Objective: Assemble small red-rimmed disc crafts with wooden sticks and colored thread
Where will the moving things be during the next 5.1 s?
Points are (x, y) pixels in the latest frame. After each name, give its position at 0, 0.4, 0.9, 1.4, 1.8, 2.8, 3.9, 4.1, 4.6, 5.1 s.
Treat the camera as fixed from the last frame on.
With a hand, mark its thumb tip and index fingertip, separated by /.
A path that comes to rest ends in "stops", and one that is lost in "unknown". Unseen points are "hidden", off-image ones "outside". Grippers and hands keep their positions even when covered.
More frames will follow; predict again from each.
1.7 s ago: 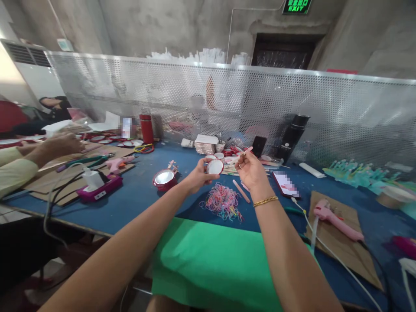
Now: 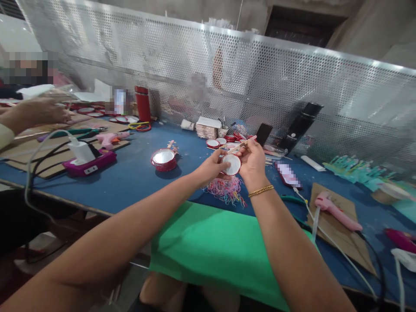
small red-rimmed white disc: (231, 165) (227, 170) (226, 166) (228, 159) (234, 165) (220, 158) stops
short pink-wrapped wooden stick: (242, 145) (248, 141) (238, 146) (242, 141) (249, 140) (246, 141) (235, 141) stops
left hand: (233, 163)/(230, 157) (228, 167)/(228, 162) (225, 160)/(225, 161) (224, 158)/(221, 156) (232, 167)/(231, 157) (224, 155)/(222, 152) (226, 160)/(221, 154) stops
right hand: (248, 137)/(249, 143) (254, 136)/(254, 139) (243, 138)/(245, 141) (247, 137)/(247, 140) (255, 137)/(254, 140) (253, 136)/(252, 140) (239, 138)/(240, 141) (237, 139)/(237, 141) stops

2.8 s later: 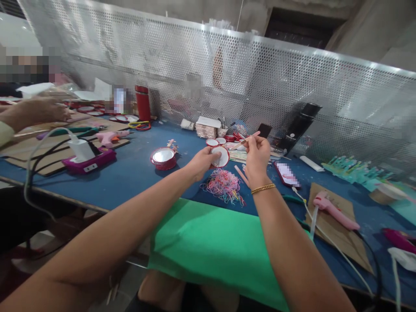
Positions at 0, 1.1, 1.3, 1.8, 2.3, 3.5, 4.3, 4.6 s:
short pink-wrapped wooden stick: (245, 140) (234, 140) (234, 139) (233, 138) (232, 139) (230, 142) (226, 137) (223, 144)
right hand: (252, 136)/(252, 139) (238, 137)/(239, 140) (236, 138)/(237, 140) (234, 138)/(235, 141) (233, 139)/(234, 141) (232, 140)/(234, 142) (221, 148)/(225, 145) (220, 154)/(221, 155)

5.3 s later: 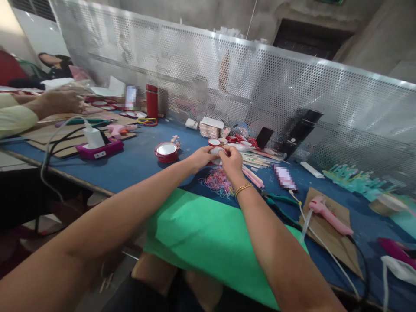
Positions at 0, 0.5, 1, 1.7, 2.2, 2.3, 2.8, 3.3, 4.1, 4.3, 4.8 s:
small red-rimmed white disc: (217, 155) (218, 160) (215, 158) (205, 152) (211, 156) (212, 157) (214, 160) (214, 157) (213, 161) stops
short pink-wrapped wooden stick: hidden hidden hidden (219, 153) (221, 151) (221, 151) (224, 148) (222, 146) (219, 146) stops
left hand: (224, 158)/(222, 153) (221, 157)/(220, 156) (218, 157)/(217, 156) (208, 152)/(206, 150) (215, 155)/(211, 154) (217, 156)/(213, 155) (220, 157)/(216, 157) (212, 154)/(212, 155) (215, 160)/(212, 160) stops
right hand: (221, 151)/(222, 154) (221, 152)/(222, 155) (218, 151)/(219, 153) (231, 150)/(231, 153) (216, 150)/(222, 147) (215, 151)/(221, 147) (217, 154)/(222, 149) (218, 153)/(224, 149) (216, 155)/(222, 152) stops

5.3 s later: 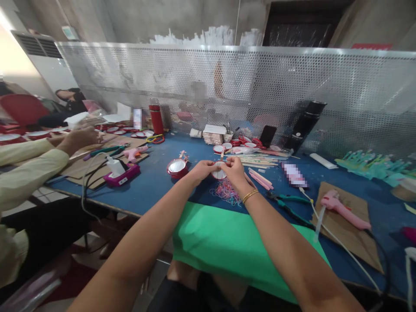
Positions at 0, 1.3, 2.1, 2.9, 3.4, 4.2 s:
small red-rimmed white disc: (219, 171) (209, 172) stops
short pink-wrapped wooden stick: (222, 154) (212, 161) stops
left hand: (223, 169)/(220, 168) (206, 167)/(207, 166) (211, 163)/(208, 163) (272, 201)/(260, 197) (290, 244)/(305, 222) (273, 232)/(284, 206)
right hand: (220, 164)/(227, 159) (274, 152)/(274, 153) (259, 155)/(258, 155) (290, 142)/(271, 152) (274, 143)/(264, 150) (241, 148)/(238, 156)

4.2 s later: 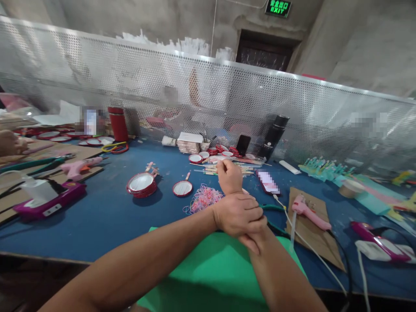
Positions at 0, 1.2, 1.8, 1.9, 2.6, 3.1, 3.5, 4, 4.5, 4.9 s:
left hand: (256, 255)/(264, 221) (241, 194)/(251, 192) (265, 241)/(278, 234) (266, 247)/(278, 236) (261, 270)/(279, 247) (265, 257)/(282, 245) (266, 244)/(287, 240) (266, 245)/(283, 241) (267, 248)/(281, 243) (267, 243)/(277, 240)
right hand: (219, 162)/(216, 170) (223, 166)/(219, 171) (258, 153)/(257, 154) (256, 154)/(256, 153) (222, 159)/(220, 159) (229, 157)/(228, 157) (255, 152)/(255, 152) (264, 154)/(264, 154) stops

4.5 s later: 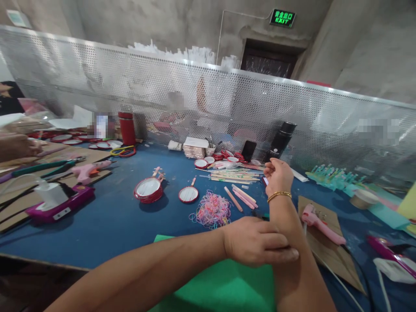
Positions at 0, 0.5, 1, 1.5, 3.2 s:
left hand: (279, 262)/(294, 257) (278, 256)/(289, 253) (276, 254)/(284, 250) (274, 251)/(288, 247) (267, 247)/(258, 247)
right hand: (272, 160)/(272, 160) (271, 159)/(271, 160) (274, 160)/(275, 160) (274, 160)/(275, 160) (213, 151)/(213, 152)

